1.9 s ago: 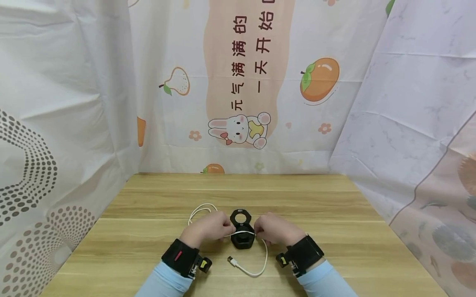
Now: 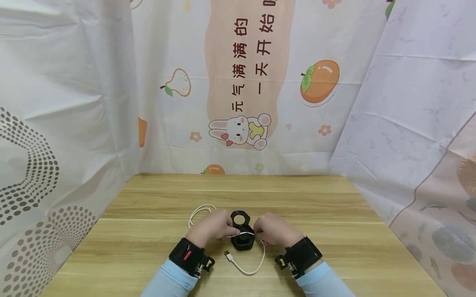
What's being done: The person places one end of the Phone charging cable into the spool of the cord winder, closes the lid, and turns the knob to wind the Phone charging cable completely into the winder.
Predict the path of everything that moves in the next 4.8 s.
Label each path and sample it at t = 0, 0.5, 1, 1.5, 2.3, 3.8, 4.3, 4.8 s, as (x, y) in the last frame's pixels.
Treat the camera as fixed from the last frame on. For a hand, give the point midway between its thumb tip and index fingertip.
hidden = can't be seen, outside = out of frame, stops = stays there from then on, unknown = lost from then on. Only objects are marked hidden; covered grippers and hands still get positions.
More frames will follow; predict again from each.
white phone charging cable: (240, 233) (241, 234) (241, 235) (241, 236) (238, 237) (233, 238) (228, 239) (227, 239)
left hand: (238, 239) (237, 240) (239, 236) (240, 237) (234, 239) (231, 243) (231, 227) (238, 204)

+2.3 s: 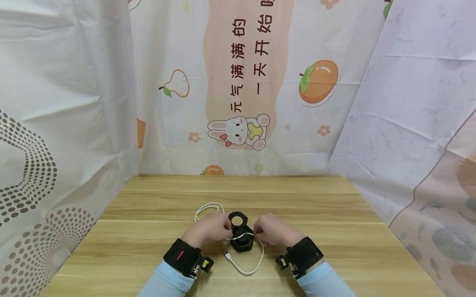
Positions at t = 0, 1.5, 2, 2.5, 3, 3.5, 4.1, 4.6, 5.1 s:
white phone charging cable: (237, 238) (232, 239) (227, 240) stops
left hand: (233, 240) (229, 244) (230, 228) (236, 205) (240, 207) (239, 213) (237, 211) stops

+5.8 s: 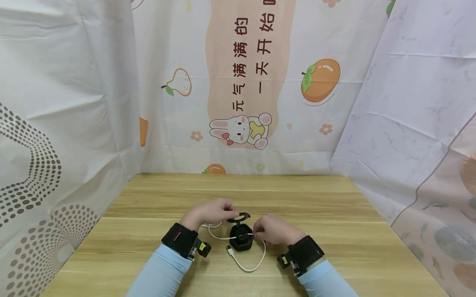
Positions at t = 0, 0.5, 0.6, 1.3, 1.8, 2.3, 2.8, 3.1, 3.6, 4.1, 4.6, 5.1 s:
white phone charging cable: (227, 238) (227, 239) (227, 239) (257, 267) stops
left hand: (240, 218) (242, 224) (242, 226) (244, 237) (244, 239) (244, 224) (250, 233) (249, 237) (249, 237) (249, 237) (249, 237) (249, 233)

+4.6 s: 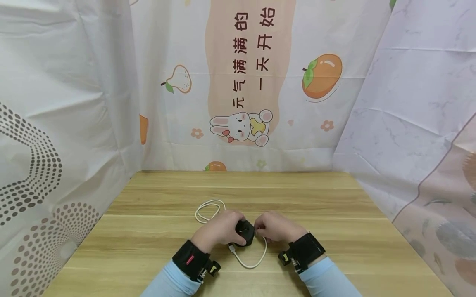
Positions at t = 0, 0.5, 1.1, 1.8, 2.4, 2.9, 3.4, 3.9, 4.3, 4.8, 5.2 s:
black hexagonal cord winder: (244, 233) (243, 232) (245, 232) (245, 232) (240, 218) (235, 203) (234, 202) (235, 204) (234, 203) (231, 201) (226, 197)
white phone charging cable: (258, 264) (258, 264) (259, 263) (259, 263) (257, 249) (256, 235) (250, 199) (251, 201) (250, 200) (249, 198) (248, 193)
left hand: (250, 234) (250, 231) (251, 233) (251, 232) (248, 218) (243, 203) (241, 202) (243, 204) (242, 204) (238, 201) (232, 196)
right hand: (260, 237) (261, 236) (261, 233) (260, 233) (260, 205) (261, 194) (258, 201) (255, 206) (256, 205) (259, 203) (263, 199)

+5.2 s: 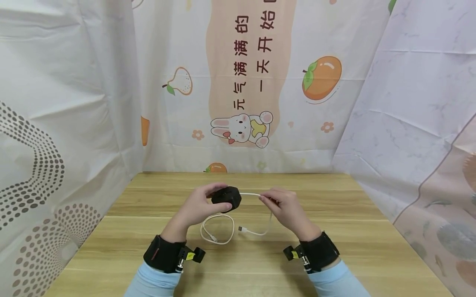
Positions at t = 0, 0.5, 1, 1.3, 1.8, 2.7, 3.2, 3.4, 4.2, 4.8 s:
black hexagonal cord winder: (227, 198) (219, 193) (215, 190) (211, 189) (213, 188) (218, 195) (221, 193) (221, 191) (231, 198) (225, 194)
white phone charging cable: (248, 194) (245, 188) (242, 184) (240, 182) (239, 182) (238, 229) (246, 238) (249, 239) (237, 241) (237, 233)
left hand: (233, 197) (225, 192) (220, 188) (218, 186) (218, 186) (223, 194) (225, 192) (225, 190) (236, 199) (231, 194)
right hand: (264, 200) (270, 196) (275, 194) (278, 192) (278, 192) (273, 197) (276, 192) (275, 191) (253, 195) (262, 192)

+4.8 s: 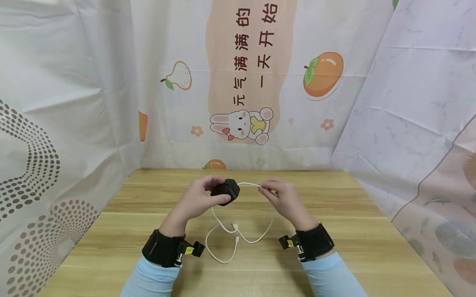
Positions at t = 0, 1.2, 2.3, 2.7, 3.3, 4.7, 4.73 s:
black hexagonal cord winder: (225, 191) (225, 187) (223, 184) (220, 181) (217, 181) (199, 175) (198, 174)
white phone charging cable: (237, 231) (236, 227) (237, 227) (237, 223) (240, 209) (244, 188) (244, 188)
left hand: (231, 192) (227, 186) (225, 182) (222, 180) (220, 180) (200, 174) (199, 174)
right hand: (263, 190) (266, 187) (247, 205) (243, 222) (249, 214) (273, 197) (274, 197)

